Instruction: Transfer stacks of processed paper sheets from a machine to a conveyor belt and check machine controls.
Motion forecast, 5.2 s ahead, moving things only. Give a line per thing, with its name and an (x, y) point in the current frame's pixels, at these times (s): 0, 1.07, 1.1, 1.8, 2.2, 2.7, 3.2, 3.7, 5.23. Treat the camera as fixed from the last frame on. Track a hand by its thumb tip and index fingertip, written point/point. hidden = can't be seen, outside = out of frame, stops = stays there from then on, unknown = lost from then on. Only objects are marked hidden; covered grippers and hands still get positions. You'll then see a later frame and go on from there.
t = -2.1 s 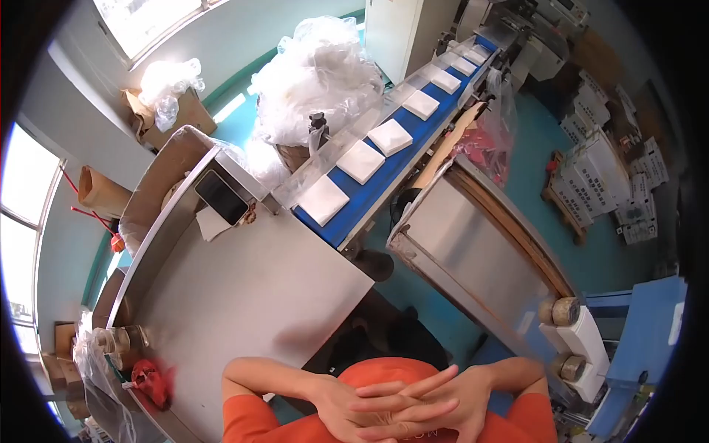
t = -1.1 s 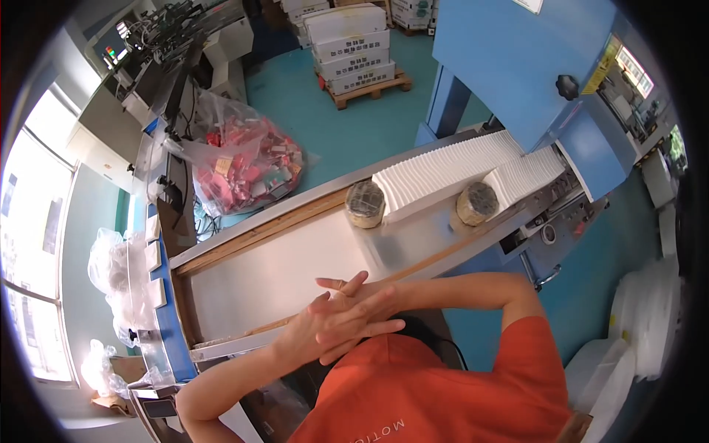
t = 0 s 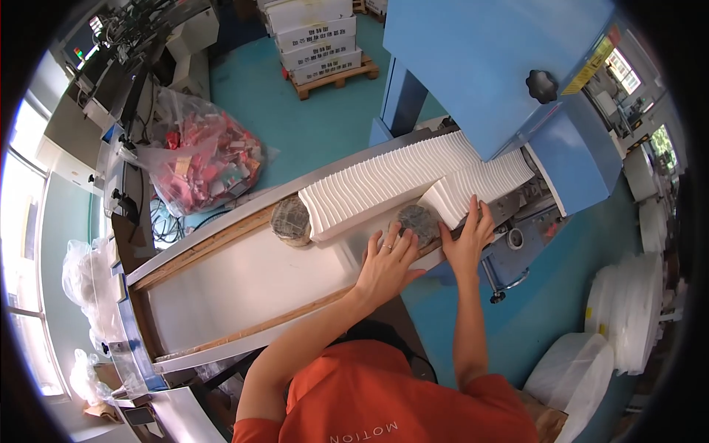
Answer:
tape-wrapped cylindrical weight: (418, 226) (430, 204) stops
small stack of folded white paper sheets: (451, 199) (505, 228) (500, 234) (186, 402) (176, 425) (177, 423) (173, 417) (170, 412) hidden
left hand: (421, 272)/(415, 238) (426, 257)/(428, 228) (425, 260)/(426, 231) (189, 411)/(172, 394) (189, 419)/(187, 436) (180, 420)/(188, 426) (175, 409)/(181, 419) (174, 406)/(177, 414) (192, 401)/(184, 406)
right hand: (445, 224)/(474, 199) (501, 242)/(525, 238) (501, 247)/(524, 241) (185, 398)/(171, 371) (182, 412)/(181, 395) (176, 405)/(183, 403) (174, 397)/(179, 395) (167, 389)/(172, 387) (166, 385)/(169, 380)

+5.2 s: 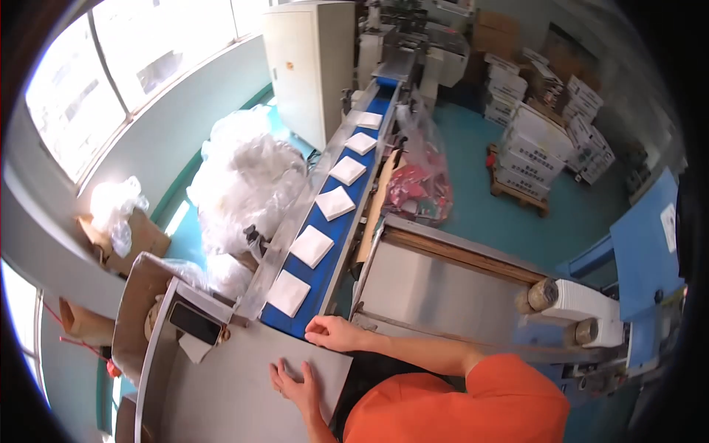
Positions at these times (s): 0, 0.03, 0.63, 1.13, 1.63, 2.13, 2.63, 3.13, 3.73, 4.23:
tape-wrapped cylindrical weight: (541, 296) (541, 296) (541, 296) (541, 296) (528, 335) (535, 334) (535, 334) (535, 334) hidden hidden
long stack of folded white paper sheets: (585, 301) (585, 301) (585, 301) (585, 301) (562, 304) (563, 305) (500, 289) (289, 410) (271, 414) (270, 410)
left hand: (308, 362)/(283, 356) (306, 363)/(282, 358) (422, 314)/(422, 299) (531, 318)/(544, 293) (538, 328)/(527, 307) (542, 298)/(529, 282) (468, 288)/(447, 274) outside/(241, 438) outside outside
right hand: (313, 331)/(314, 326) (314, 335)/(316, 330) (456, 352)/(457, 344) (592, 328)/(599, 323) (602, 309)/(602, 310) (592, 301)/(595, 294) (543, 306)/(546, 283) (328, 390)/(326, 353) (302, 338)/(302, 338) (306, 341)/(303, 342)

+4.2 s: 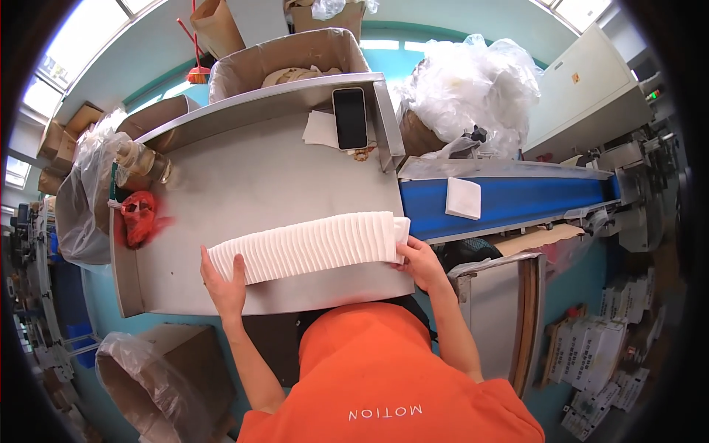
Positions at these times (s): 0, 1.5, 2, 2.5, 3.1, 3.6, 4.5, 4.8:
long stack of folded white paper sheets: (305, 246) (312, 243) stops
left hand: (237, 256)/(201, 246) (189, 265)/(209, 250) (198, 267)/(218, 244) (200, 266)/(221, 242) (201, 266)/(222, 240) (201, 264)/(226, 238) (205, 262)/(233, 237) (219, 249)/(237, 233)
right hand: (399, 238)/(392, 234) (408, 237)/(397, 236) (418, 219)/(408, 220) (404, 223)/(400, 224) (394, 225)/(389, 225) (421, 215)/(412, 217) (406, 235)/(400, 233) (388, 222)/(385, 222)

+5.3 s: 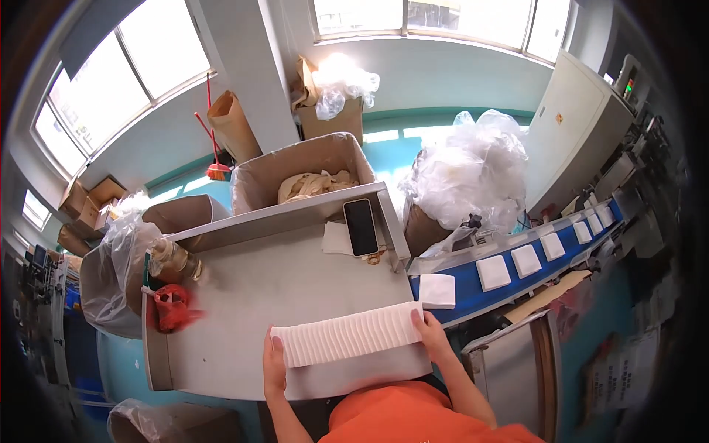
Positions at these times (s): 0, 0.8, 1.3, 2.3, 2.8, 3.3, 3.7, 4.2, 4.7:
left hand: (274, 337)/(276, 327) (286, 330)/(263, 320) (297, 329)/(270, 319) (306, 333)/(273, 319) (317, 334)/(284, 317) (321, 334)/(287, 316) (321, 332)/(289, 315) (325, 333)/(292, 314) (329, 335)/(293, 315)
right hand: (413, 314)/(410, 315) (390, 321)/(383, 324) (389, 318)/(380, 321) (396, 324)/(390, 324) (417, 313)/(412, 312) (420, 319)/(416, 315) (405, 326)/(396, 327) (417, 314)/(412, 312) (407, 323)/(399, 326)

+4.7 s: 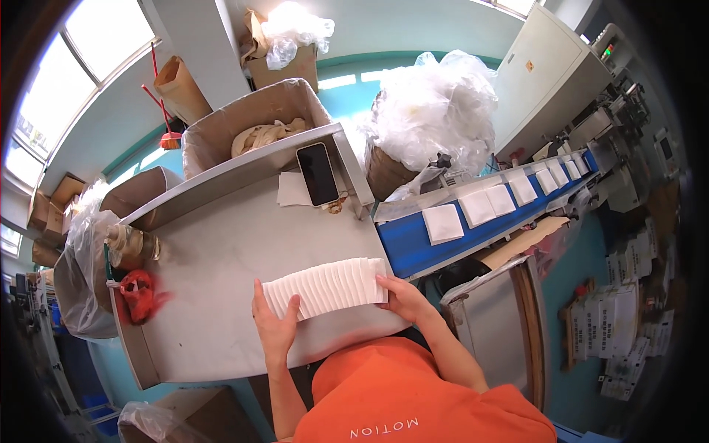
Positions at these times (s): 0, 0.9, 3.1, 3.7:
long stack of folded white paper sheets: (322, 287) (323, 290) (336, 289) (339, 287)
left hand: (296, 298)/(255, 282) (302, 301)/(259, 284) (338, 302)/(294, 275) (344, 301)/(302, 274)

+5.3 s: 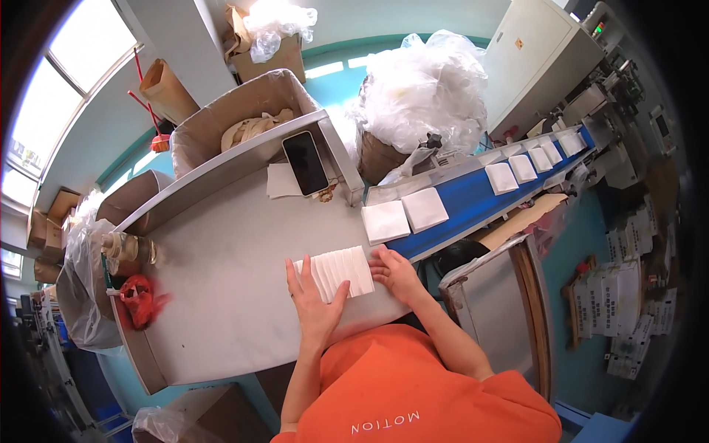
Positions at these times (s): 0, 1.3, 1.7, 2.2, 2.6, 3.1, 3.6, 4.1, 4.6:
long stack of folded white paper sheets: (336, 275) (307, 278) (335, 274) (346, 274) (330, 276) (341, 275) (342, 274) (337, 277) (351, 274)
left hand: (345, 286)/(305, 259) (330, 289)/(292, 259) (355, 287)/(318, 257) (364, 290)/(326, 256) (354, 287)/(312, 256) (363, 292)/(321, 258) (359, 288)/(313, 257) (357, 289)/(306, 263) (360, 287)/(326, 260)
right hand: (377, 252)/(371, 255) (388, 240)/(378, 242) (361, 264)/(352, 266) (362, 262)/(359, 259) (388, 251)/(381, 249) (355, 268)/(352, 270) (382, 260)/(373, 262) (359, 279)/(355, 280) (362, 266)/(356, 267)

